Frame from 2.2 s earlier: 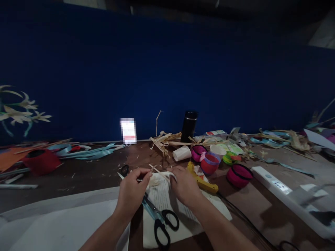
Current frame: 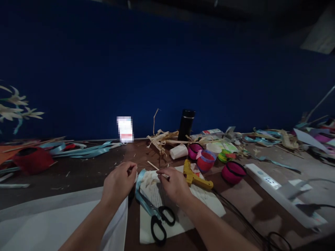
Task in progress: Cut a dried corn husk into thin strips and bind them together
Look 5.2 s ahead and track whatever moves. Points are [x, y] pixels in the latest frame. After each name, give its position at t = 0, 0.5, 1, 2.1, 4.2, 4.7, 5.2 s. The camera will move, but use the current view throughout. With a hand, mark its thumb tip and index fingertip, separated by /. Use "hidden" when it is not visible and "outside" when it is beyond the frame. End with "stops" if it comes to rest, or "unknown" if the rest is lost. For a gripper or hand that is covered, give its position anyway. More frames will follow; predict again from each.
right hand: [162, 176]/[157, 173] [161, 174]/[157, 170] [182, 153]/[178, 153] [153, 182]/[148, 184] unknown

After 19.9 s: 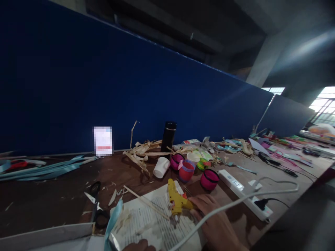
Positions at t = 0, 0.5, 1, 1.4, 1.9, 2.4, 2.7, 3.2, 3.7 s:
large bundle of dried corn husks: [145, 151] [145, 151] [145, 151] [145, 151] [143, 152] [139, 137] [141, 124] [137, 138] [136, 152]
right hand: [194, 209]/[189, 200] [195, 213]/[188, 205] [197, 215]/[189, 204] [198, 205]/[190, 197] [153, 162]/[153, 160] [150, 146]/[148, 144] [149, 135]/[147, 132] [148, 143]/[146, 142] [143, 154]/[142, 156]

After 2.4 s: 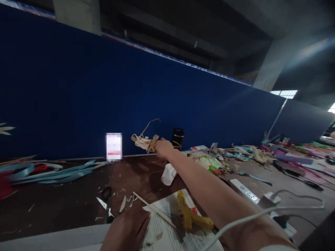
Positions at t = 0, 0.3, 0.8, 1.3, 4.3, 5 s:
large bundle of dried corn husks: [148, 144] [149, 131] [146, 144] [145, 159] [151, 159] [151, 159]
thin binding strand: hidden hidden hidden hidden [97, 174] [137, 207]
left hand: [146, 216]/[149, 222] [145, 217]/[150, 221] [145, 219]/[149, 227] [145, 222]/[148, 228] [100, 174]/[100, 176] [142, 200]/[137, 207]
right hand: [158, 153]/[156, 151] [158, 142]/[156, 139] [156, 150]/[154, 148] [152, 161]/[151, 163] outside [137, 211]/[139, 219]

